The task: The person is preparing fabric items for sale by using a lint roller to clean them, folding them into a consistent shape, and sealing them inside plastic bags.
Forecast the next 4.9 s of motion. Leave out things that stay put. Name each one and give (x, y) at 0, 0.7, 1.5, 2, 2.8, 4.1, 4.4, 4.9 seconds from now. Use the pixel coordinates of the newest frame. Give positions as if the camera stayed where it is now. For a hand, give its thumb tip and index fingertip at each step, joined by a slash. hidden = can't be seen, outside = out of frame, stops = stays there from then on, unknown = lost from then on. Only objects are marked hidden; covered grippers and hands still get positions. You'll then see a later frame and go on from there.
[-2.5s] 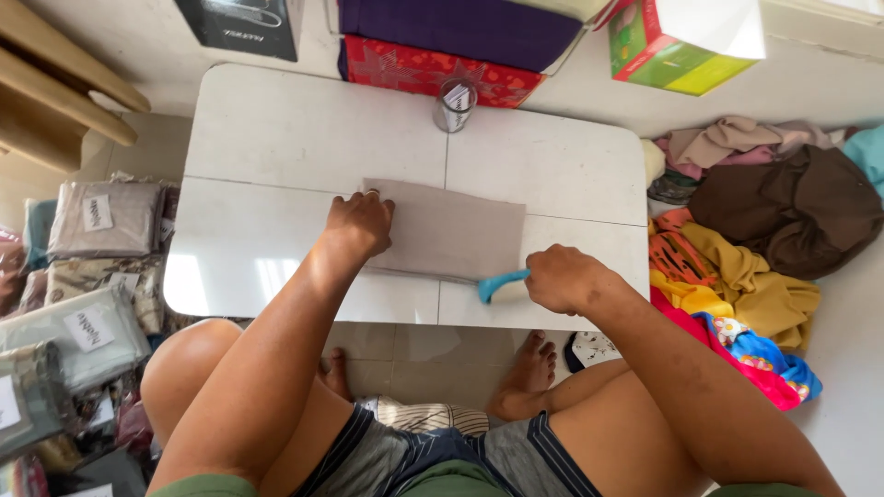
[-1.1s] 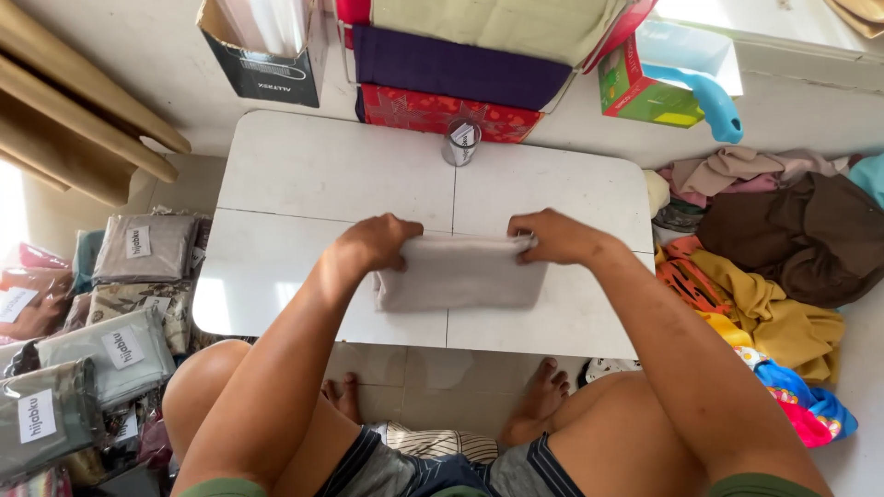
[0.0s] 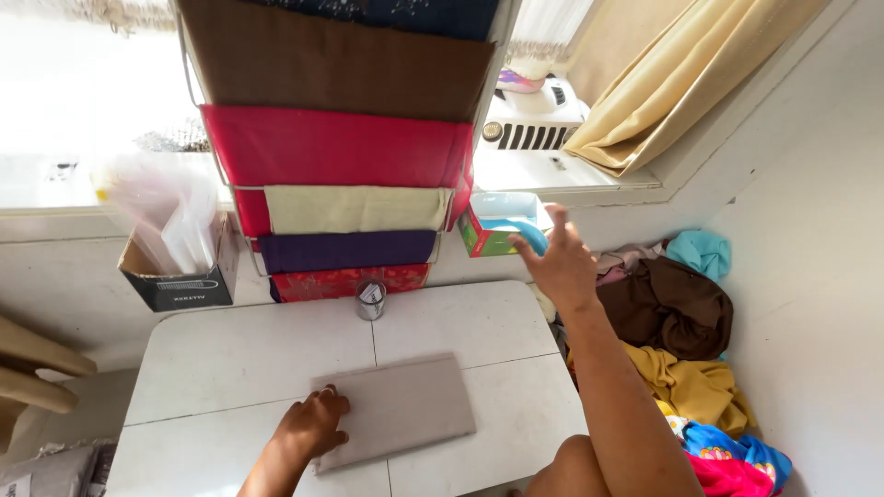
blue lint roller: (519, 229) (439, 334) (345, 370) (329, 372) (434, 356) (427, 380) (340, 403) (402, 390)
left hand: (337, 439)/(341, 414) (320, 405)/(313, 396) (297, 391)/(290, 375) (303, 383)/(299, 366) (318, 414)/(328, 368) (308, 384)/(319, 352) (307, 394)/(320, 346) (335, 425)/(335, 375)
right hand: (515, 238)/(550, 213) (461, 333)/(441, 319) (358, 363)/(342, 360) (348, 365)/(330, 358) (455, 350)/(436, 343) (442, 378)/(426, 371) (361, 398)/(343, 388) (427, 391)/(402, 378)

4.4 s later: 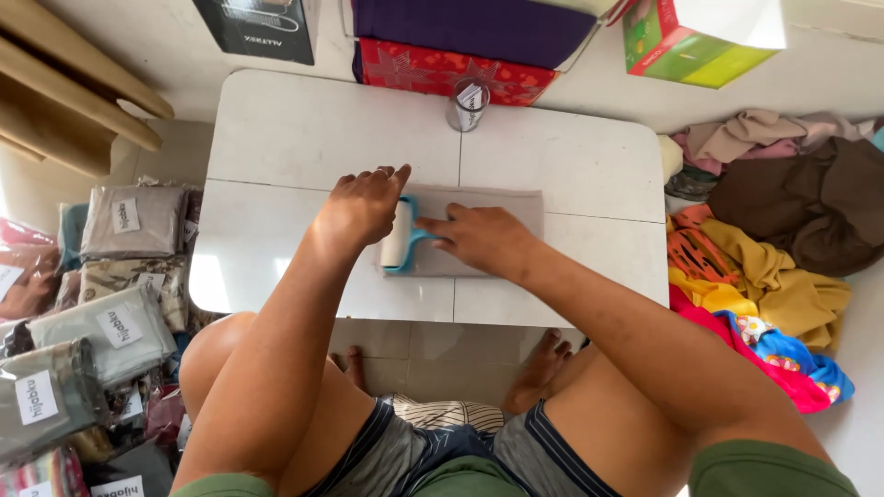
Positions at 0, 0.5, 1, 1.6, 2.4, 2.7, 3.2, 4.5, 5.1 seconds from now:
blue lint roller: (413, 235) (481, 241) (543, 265) (524, 251) (531, 249) (428, 243) (504, 218) (654, 75) (716, 30)
left hand: (381, 216)/(402, 168) (403, 254)/(410, 204) (398, 254)/(409, 208) (399, 263)/(408, 217) (385, 225)/(395, 212) (379, 212)/(396, 199) (373, 197)/(386, 193) (426, 215)/(432, 186) (478, 253)/(476, 204)
right hand: (440, 239)/(421, 222) (514, 253)/(488, 230) (586, 265)/(580, 256) (560, 247)/(562, 243) (559, 255)/(540, 242) (459, 253)/(433, 233) (523, 216)/(500, 207) (706, 150)/(707, 84) (692, 77)/(765, 29)

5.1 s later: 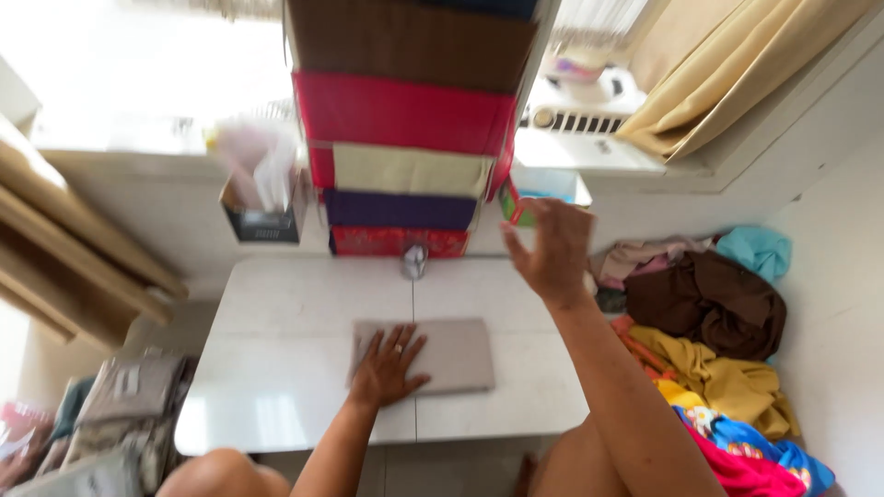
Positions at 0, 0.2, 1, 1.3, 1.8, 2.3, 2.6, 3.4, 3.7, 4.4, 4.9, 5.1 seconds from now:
taupe folded cloth: (425, 355) (425, 355) (415, 356) (409, 358) (390, 365) (431, 358) stops
blue lint roller: (544, 195) (544, 195) (544, 195) (544, 195) (544, 195) (544, 195) (544, 195) (544, 195) (542, 194) (411, 329) (406, 325) (429, 323)
left hand: (428, 381)/(421, 341) (430, 389)/(423, 346) (432, 328)/(410, 309) (408, 326)/(403, 312) (348, 337)/(349, 341) (362, 353)/(357, 326) (394, 352)/(382, 326) (427, 343)/(392, 318) (382, 344)/(384, 326) (366, 353)/(374, 352) (354, 339)/(365, 334) (372, 353)/(385, 335)
right hand: (501, 231)/(521, 205) (471, 312)/(481, 288) (468, 341)/(472, 342) (441, 328)/(449, 326) (362, 355)/(366, 346) (364, 369)/(368, 336) (365, 373)/(368, 336) (498, 208)/(531, 183) (557, 207)/(569, 173) (430, 332)/(420, 323) (425, 326)/(416, 318) (448, 321)/(437, 313)

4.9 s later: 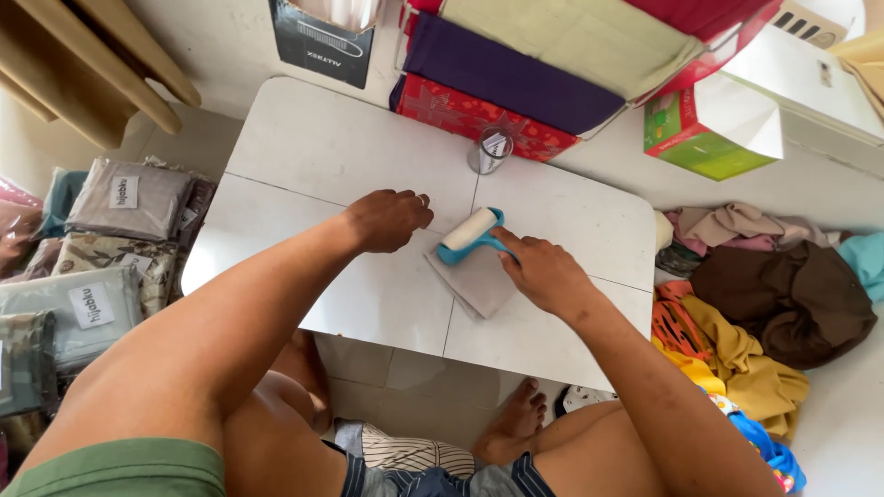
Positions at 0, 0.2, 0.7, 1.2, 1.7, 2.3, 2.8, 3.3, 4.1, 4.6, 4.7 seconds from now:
blue lint roller: (479, 237) (511, 247) (514, 256) (529, 291) (474, 281) (445, 253) (476, 287) (527, 270) (536, 308) (790, 145) (761, 146)
left hand: (405, 226)/(419, 224) (426, 254)/(447, 237) (414, 291)/(436, 272) (419, 271)/(436, 258) (411, 256)/(428, 256) (408, 237)/(426, 237) (423, 247)/(445, 254) (423, 255)/(435, 261) (424, 246)/(444, 242) (453, 263)/(442, 220) (450, 268)/(445, 221)
right hand: (510, 253)/(496, 234) (543, 259)/(526, 239) (546, 265)/(527, 245) (555, 303)/(539, 288) (503, 300)/(490, 281) (473, 280)/(462, 257) (498, 305)/(492, 286) (560, 283)/(545, 265) (569, 302)/(557, 291) (773, 197)/(842, 152) (758, 194)/(836, 152)

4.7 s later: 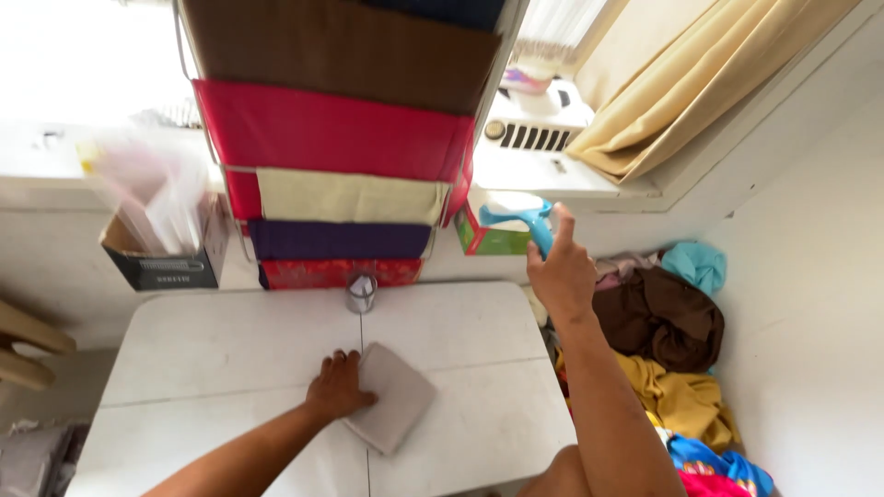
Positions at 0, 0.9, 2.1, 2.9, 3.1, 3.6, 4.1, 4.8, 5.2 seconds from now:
taupe folded cloth: (387, 399) (396, 359) (390, 389) stops
blue lint roller: (526, 218) (525, 225) (506, 220) (405, 374) (412, 368) (429, 378) (394, 382) (365, 382) (373, 365)
left hand: (372, 400)/(356, 359) (368, 386)/(378, 356) (384, 402)/(379, 392) (358, 412)/(359, 374) (355, 415)/(360, 374) (348, 398)/(356, 382) (343, 409)/(355, 380) (319, 389)/(336, 361) (328, 378)/(340, 355)
right hand: (535, 249)/(558, 208) (424, 362)/(410, 348) (514, 236)/(522, 220) (434, 368)/(416, 358) (440, 365)/(422, 354) (454, 376)/(442, 366) (421, 379)/(402, 369) (391, 380)/(373, 368) (401, 364)/(384, 351)

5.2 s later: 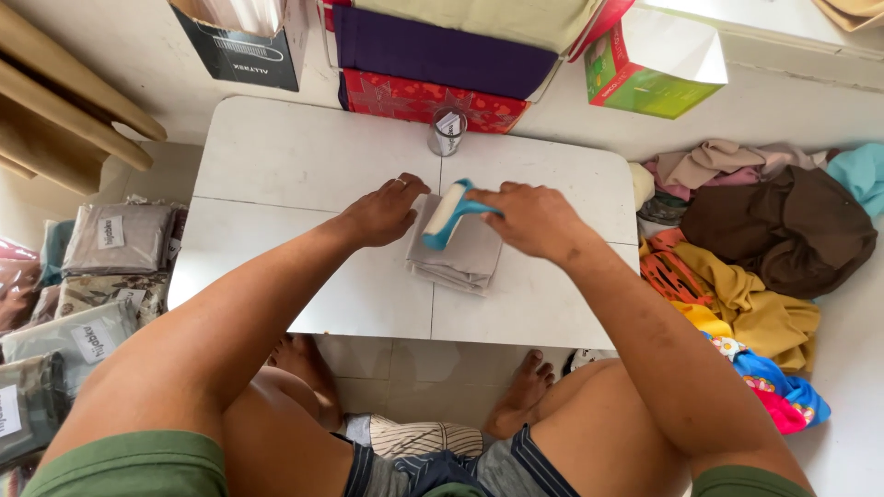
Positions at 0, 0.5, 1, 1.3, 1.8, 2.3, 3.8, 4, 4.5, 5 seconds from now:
blue lint roller: (457, 211) (498, 216) (674, 72) (714, 57) (699, 58) stops
clear plastic bag: hidden hidden hidden hidden hidden hidden (442, 214) (431, 200) (402, 235) (432, 250)
left hand: (408, 214)/(422, 192) (424, 238)/(440, 203) (426, 249)/(462, 226) (431, 244)/(470, 223) (352, 39)/outside outside (435, 164)/(452, 168) (410, 169)/(418, 160) (338, 213)/(351, 192) (375, 274)/(380, 229)
right hand: (489, 217)/(472, 199) (530, 224)/(508, 203) (688, 132)/(702, 83) (718, 79)/(779, 37) (517, 212)/(504, 184) (510, 210)/(498, 187) (545, 200)/(538, 115) (534, 193)/(538, 120) (485, 219)/(481, 182) (483, 188)/(488, 183)

